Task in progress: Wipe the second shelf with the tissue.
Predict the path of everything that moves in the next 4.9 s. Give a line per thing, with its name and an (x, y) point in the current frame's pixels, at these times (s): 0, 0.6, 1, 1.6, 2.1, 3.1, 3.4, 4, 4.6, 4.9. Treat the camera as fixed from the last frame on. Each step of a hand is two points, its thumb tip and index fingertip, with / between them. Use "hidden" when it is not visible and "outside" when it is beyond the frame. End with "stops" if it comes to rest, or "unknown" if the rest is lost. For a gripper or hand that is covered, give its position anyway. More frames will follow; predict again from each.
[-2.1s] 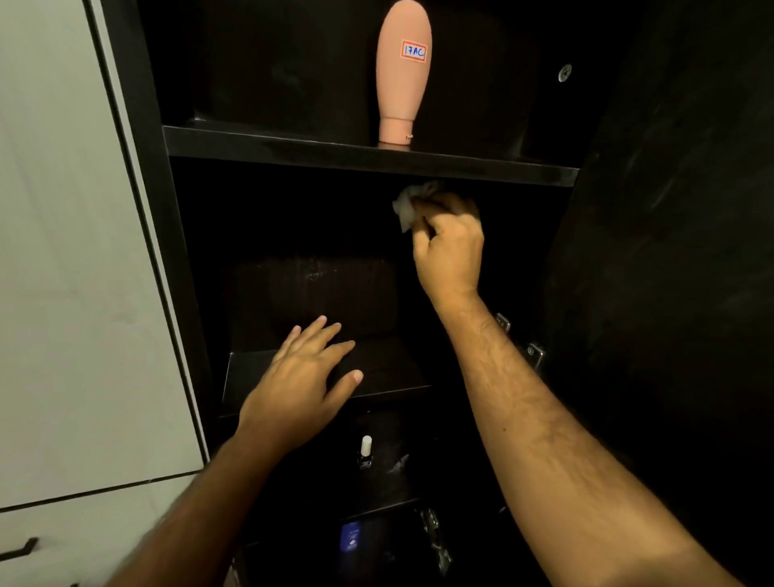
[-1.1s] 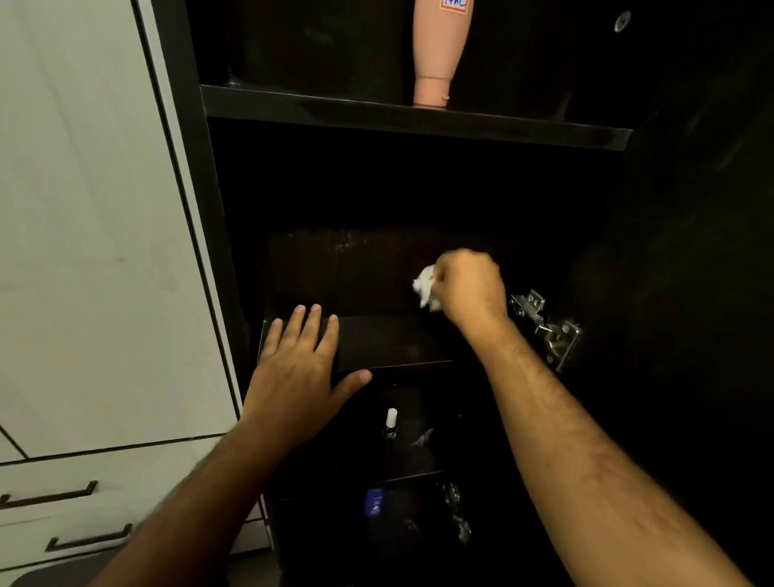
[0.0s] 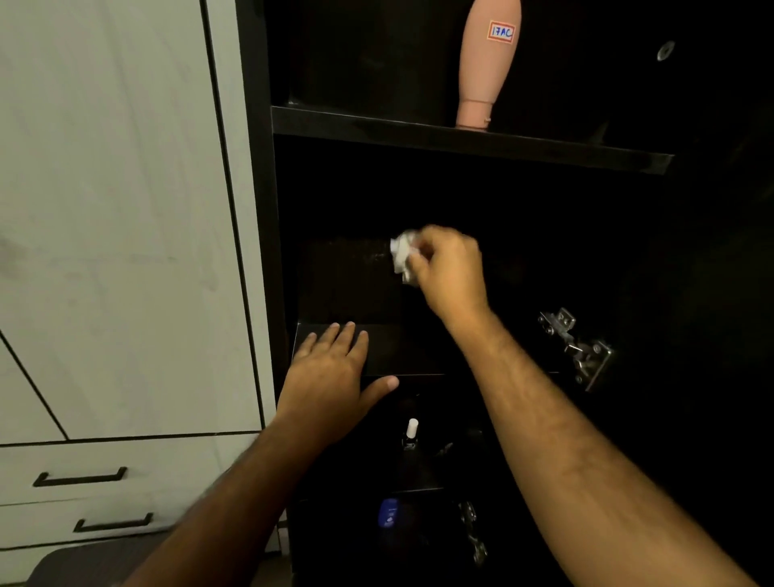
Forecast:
white tissue: (404, 255) (414, 212) (425, 269) (369, 310) (375, 182) (331, 194) (337, 314) (317, 297) (295, 279) (302, 318)
left hand: (395, 374)/(367, 322) (393, 371)/(365, 321) (371, 368)/(362, 311) (295, 300)/(250, 230) (292, 300)/(252, 232) (290, 303)/(253, 238) (289, 302)/(250, 237) (283, 303)/(252, 238) (282, 304)/(250, 240) (292, 303)/(248, 247)
right hand: (413, 255)/(412, 252) (418, 209)/(418, 206) (434, 266)/(433, 268) (386, 310)/(381, 315) (375, 161)/(373, 168) (338, 189)/(338, 182) (347, 306)/(351, 311) (326, 171)/(324, 172) (306, 277)/(304, 277) (311, 314)/(313, 314)

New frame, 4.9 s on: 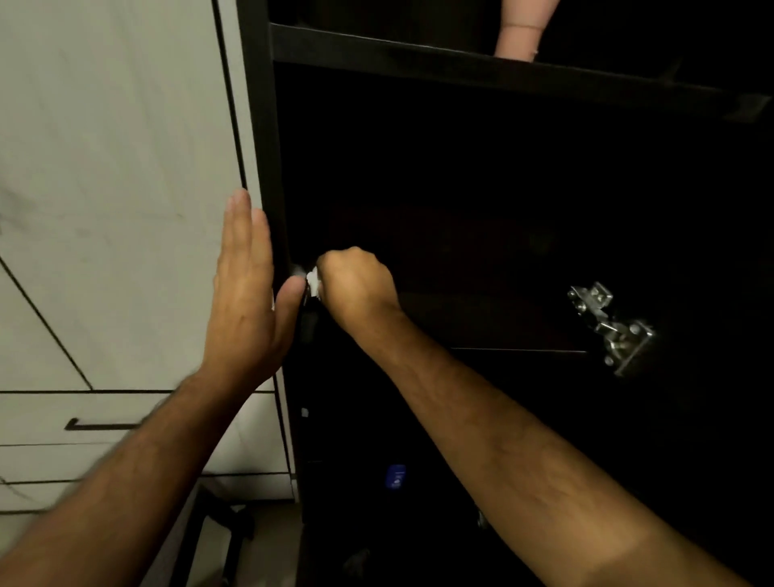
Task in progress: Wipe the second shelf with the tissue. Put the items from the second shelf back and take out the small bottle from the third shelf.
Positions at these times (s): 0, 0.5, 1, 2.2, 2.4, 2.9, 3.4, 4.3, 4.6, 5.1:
white tissue: (313, 283) (483, 293) (474, 314) (552, 358) (554, 356) (426, 392) (212, 482) (41, 578) (62, 581) (83, 560)
left hand: (299, 267)/(251, 203) (300, 284)/(251, 219) (292, 328)/(249, 259) (361, 419)/(334, 342) (387, 425)/(359, 348) (338, 450)/(321, 384) (201, 507)/(200, 476) (10, 571)/(17, 565) (36, 574)/(40, 572) (54, 562)/(60, 555)
right hand: (323, 279)/(325, 280) (484, 285)/(495, 287) (477, 306)/(483, 310) (571, 359)/(570, 358) (577, 356)/(575, 359) (445, 395)/(434, 380) (208, 483)/(212, 481) (38, 564)/(32, 571) (60, 565)/(68, 562) (80, 543)/(88, 540)

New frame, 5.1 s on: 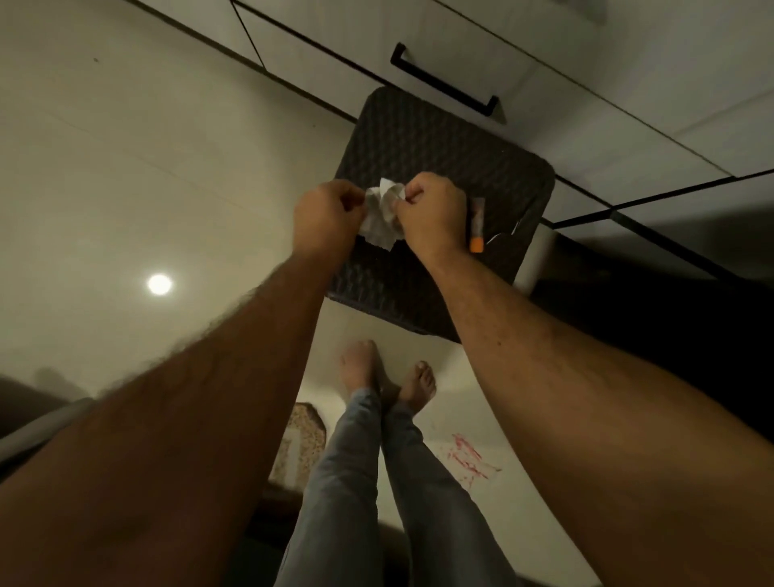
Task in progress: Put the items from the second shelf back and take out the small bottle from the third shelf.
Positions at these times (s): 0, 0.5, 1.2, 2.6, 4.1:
left hand: (361, 205)/(364, 195) (373, 210)/(373, 197) (443, 254)/(432, 246) unknown
right hand: (394, 194)/(401, 193) (431, 204)/(437, 195) (471, 231)/(477, 231) unknown

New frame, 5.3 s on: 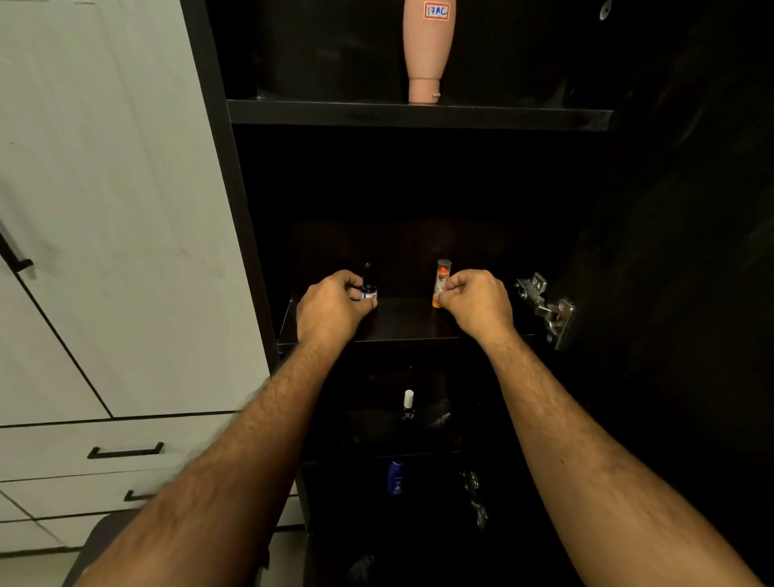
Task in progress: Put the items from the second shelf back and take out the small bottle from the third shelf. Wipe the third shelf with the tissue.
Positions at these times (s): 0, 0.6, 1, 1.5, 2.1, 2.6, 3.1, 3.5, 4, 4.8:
small nail polish bottle with white cap: (409, 404) (409, 404) (409, 404) (409, 404) (409, 404) (408, 407) (364, 448) (220, 543) outside (126, 552)
left hand: (374, 296)/(360, 277) (373, 296)/(361, 276) (376, 302)/(355, 274) (382, 386)/(382, 382) (391, 417)/(392, 401) (395, 419)/(402, 404) (354, 467)/(361, 452) (203, 574)/(212, 555) outside (95, 584)/(107, 572)
right hand: (437, 295)/(440, 295) (435, 298)/(440, 299) (443, 303)/(448, 293) (447, 366)/(442, 374) (419, 416)/(420, 403) (411, 419)/(411, 414) (372, 462)/(368, 457) (229, 555)/(226, 552) outside (126, 559)/(129, 556)

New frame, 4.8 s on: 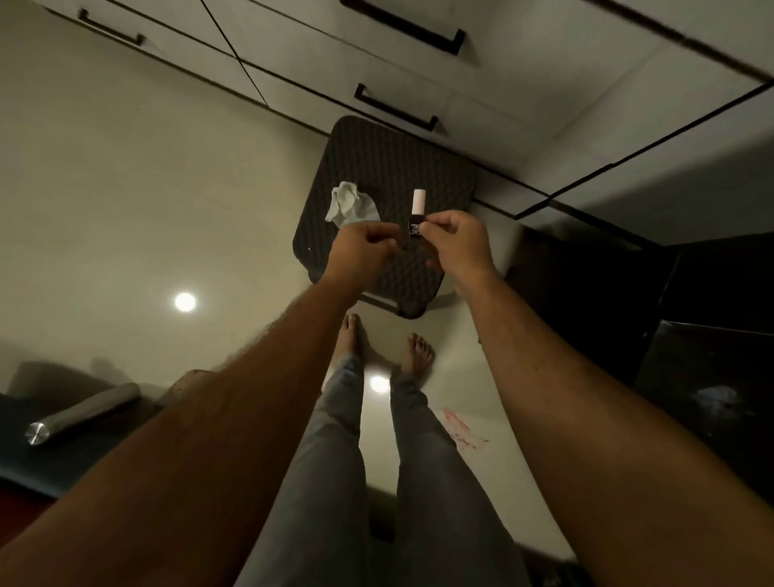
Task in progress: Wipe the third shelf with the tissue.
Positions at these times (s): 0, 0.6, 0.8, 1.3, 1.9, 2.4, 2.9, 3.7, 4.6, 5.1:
white tissue: (351, 206) (351, 206) (351, 206) (356, 207) (361, 210) (427, 185) outside outside outside outside
small nail polish bottle with white cap: (417, 213) (406, 198) stops
left hand: (392, 243)/(400, 230) (394, 218)/(397, 200) (395, 217)/(399, 199) (333, 192)/(335, 190) (344, 200)/(346, 196) (399, 172)/(404, 172) outside unknown
right hand: (423, 226)/(423, 221) (411, 205)/(413, 202) (415, 205)/(414, 202) (396, 204)/(396, 195) (363, 201)/(361, 207) (433, 166)/(437, 163) outside unknown

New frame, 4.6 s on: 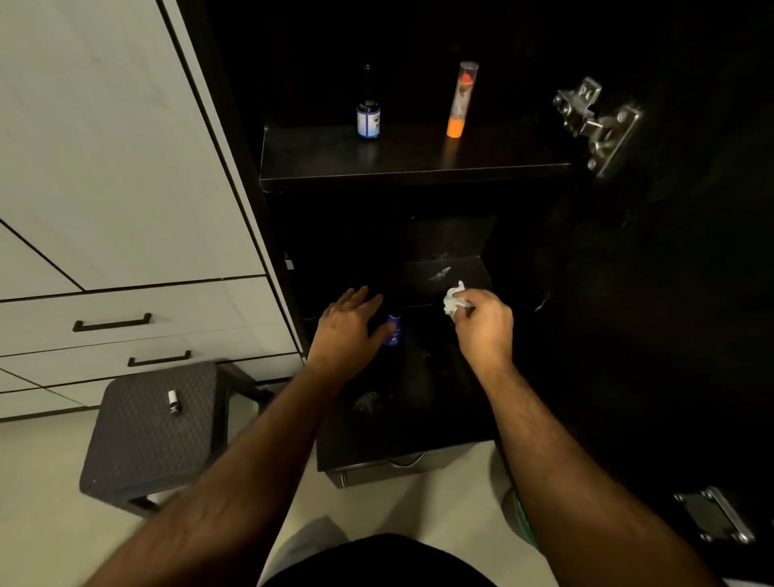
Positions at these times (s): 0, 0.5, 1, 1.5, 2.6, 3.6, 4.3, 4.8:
white tissue: (456, 300) (450, 280) (470, 275) (467, 267) (470, 260) (471, 268) (436, 270) (443, 272)
left hand: (391, 322)/(377, 288) (391, 323)/(381, 284) (391, 307)/(385, 273) (391, 298)/(383, 267) (383, 296)/(376, 264) (376, 303)/(365, 270) (366, 314)/(355, 279) (364, 328)/(357, 289)
right hand: (461, 307)/(456, 295) (461, 290)/(449, 287) (429, 288)/(460, 271) (429, 285)/(453, 265) (429, 257)/(469, 259) (425, 280)/(465, 263) (397, 290)/(426, 266) (407, 294)/(432, 271)

